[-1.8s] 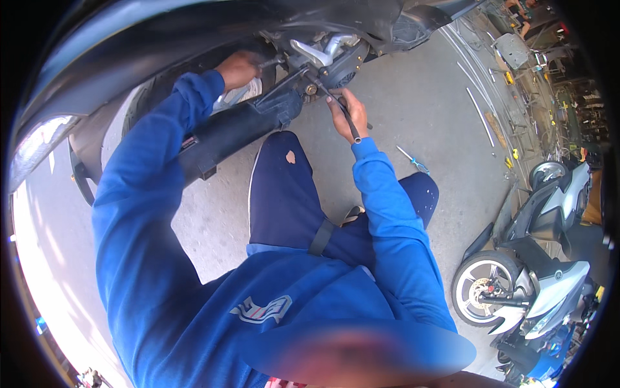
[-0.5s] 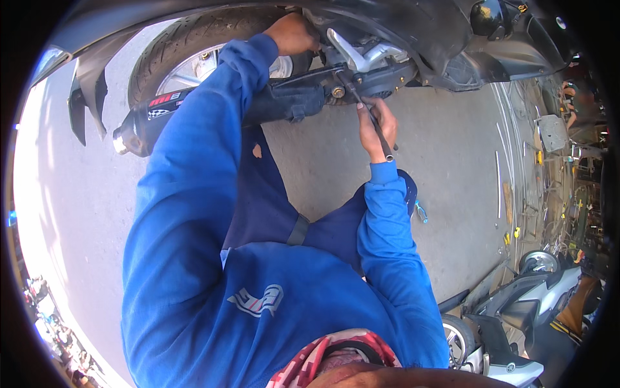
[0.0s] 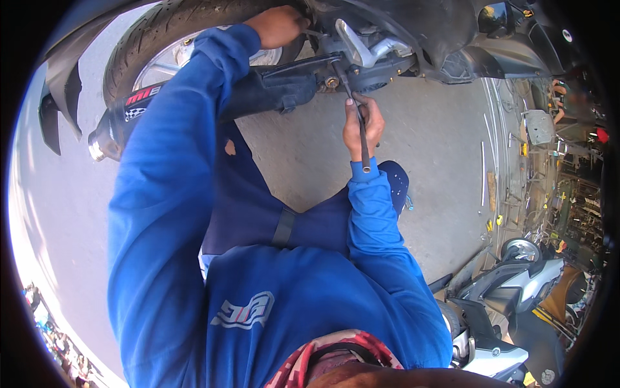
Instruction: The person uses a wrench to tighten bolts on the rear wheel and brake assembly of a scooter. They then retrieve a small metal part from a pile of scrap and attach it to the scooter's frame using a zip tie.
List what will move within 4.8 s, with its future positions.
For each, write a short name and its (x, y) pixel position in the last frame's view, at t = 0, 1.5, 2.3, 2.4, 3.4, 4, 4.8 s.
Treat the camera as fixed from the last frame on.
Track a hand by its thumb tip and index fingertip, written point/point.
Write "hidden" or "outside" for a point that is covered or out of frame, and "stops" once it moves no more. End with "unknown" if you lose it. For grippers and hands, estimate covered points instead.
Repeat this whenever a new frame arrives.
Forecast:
steel spanner: (310, 33) (287, 35) (304, 32) (304, 33) (291, 40) (304, 29) (307, 32)
left hand: (304, 31)/(299, 25) (268, 42)/(270, 35) (293, 30)/(295, 24) (293, 31)/(292, 27) (271, 54)/(267, 47) (290, 29)/(288, 24) (299, 28)/(288, 27)

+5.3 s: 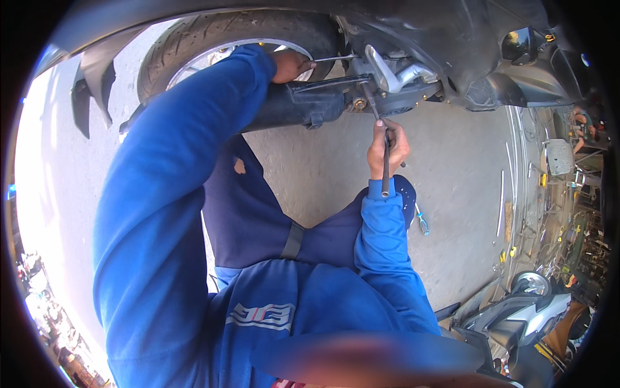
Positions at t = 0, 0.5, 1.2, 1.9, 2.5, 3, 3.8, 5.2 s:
steel spanner: (327, 60) (324, 56) (339, 43) hidden hidden (326, 47) hidden (321, 52)
left hand: (318, 64)/(305, 65) (313, 54)/(308, 51) (330, 35)/(330, 29) (338, 41)/(336, 39) (317, 42)/(320, 40) (312, 44)/(312, 39) (319, 58)/(310, 55) (316, 60)/(314, 53)

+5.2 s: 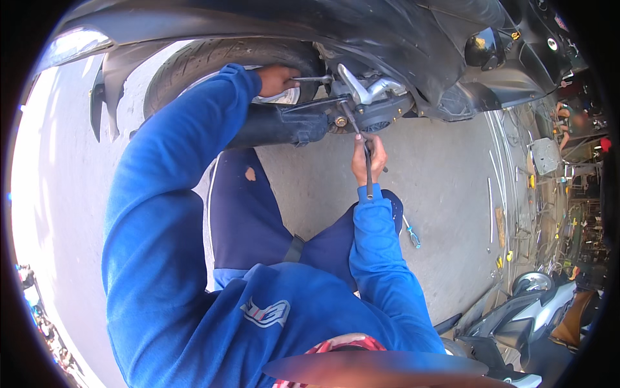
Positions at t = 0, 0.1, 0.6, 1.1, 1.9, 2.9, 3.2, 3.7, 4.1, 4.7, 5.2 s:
Y-shaped socket wrench: (365, 145) (367, 145) (367, 145) (367, 146) (368, 145) (367, 144) (364, 145) (370, 148) (362, 147) (349, 146) (346, 150)
steel spanner: (306, 79) (312, 81) (321, 74) (325, 72) (321, 64) (326, 73) (327, 74) (322, 76) (309, 76) hidden hidden
left hand: (302, 85)/(300, 80) (305, 83)/(302, 80) (313, 72)/(309, 69) (315, 68)/(313, 61) (322, 57)/(315, 62) (319, 67)/(316, 66) (319, 68)/(313, 67) (312, 72)/(314, 72) (302, 73)/(297, 74) (276, 82)/(280, 80) (276, 86)/(280, 83)
right hand: (359, 135)/(363, 135) (360, 134)/(363, 134) (359, 137)/(364, 136) (360, 137)/(364, 138) (360, 136)/(365, 136) (359, 136)/(364, 136) (359, 137)/(363, 137) (363, 138)/(365, 139) (355, 135)/(359, 136) (344, 141)/(346, 139) (343, 141)/(345, 139)

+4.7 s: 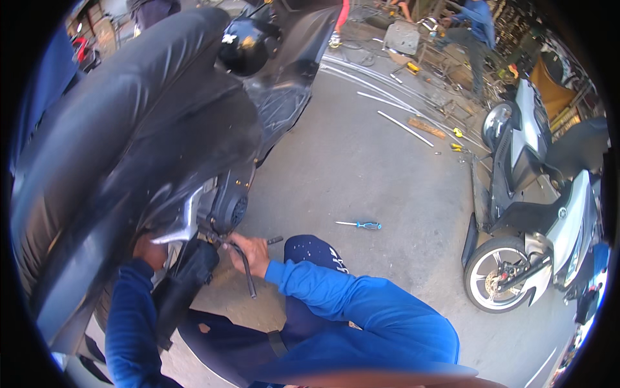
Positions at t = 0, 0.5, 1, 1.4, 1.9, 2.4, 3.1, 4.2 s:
Y-shaped socket wrench: (235, 246) (237, 249) (236, 250) (239, 248) (240, 240) (244, 234) (244, 234) (234, 246)
steel spanner: hidden hidden hidden hidden (172, 231) (172, 219) (178, 215) hidden
left hand: (160, 246)/(162, 241) (164, 247)/(164, 241) (167, 256)/(165, 245) (172, 249)/(171, 243) (172, 239)/(171, 234) (166, 225)/(164, 224) (169, 213)/(170, 212) (146, 256)/(140, 241)
right hand: (229, 247)/(228, 244) (229, 247)/(229, 244) (229, 248)/(229, 245) (229, 245)/(232, 244) (231, 238)/(233, 236) (232, 232)/(236, 229) (233, 232)/(236, 228) (226, 245)/(227, 242)

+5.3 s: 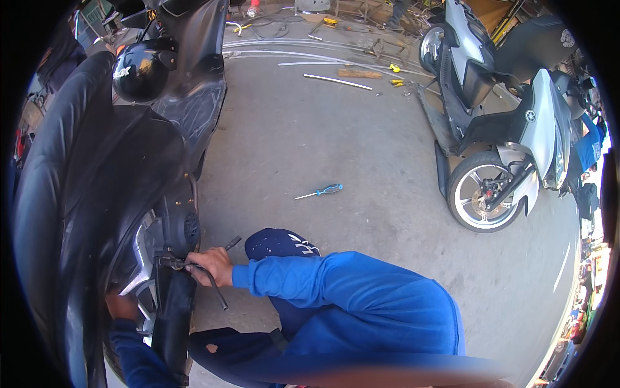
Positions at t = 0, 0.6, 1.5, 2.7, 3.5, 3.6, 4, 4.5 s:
Y-shaped socket wrench: (199, 267) (201, 268) (201, 258) (249, 280) (435, 239) (457, 238) (390, 229) (338, 213)
left hand: (127, 291)/(125, 282) (137, 293)/(134, 288) (134, 296)/(131, 295) (273, 303)/(263, 289) outside (273, 385)/(278, 376) (287, 282)/(278, 280) (242, 257)/(230, 252)
right hand: (193, 269)/(191, 265) (194, 268)/(194, 264) (197, 264)/(194, 260) (243, 286)/(242, 293) (425, 221)/(422, 234) (443, 226)/(442, 239) (380, 235)/(383, 229) (331, 222)/(334, 218)

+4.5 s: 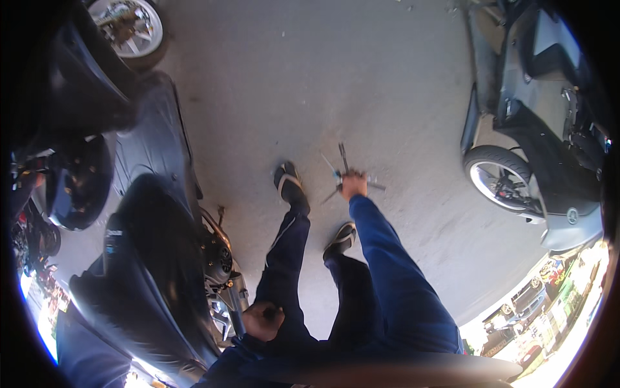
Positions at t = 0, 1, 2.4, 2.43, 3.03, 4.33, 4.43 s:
Y-shaped socket wrench: (349, 175) (474, 1) hidden hidden hidden hidden hidden
left hand: (282, 311)/(274, 309) outside unknown
right hand: (341, 186)/(345, 179) outside unknown

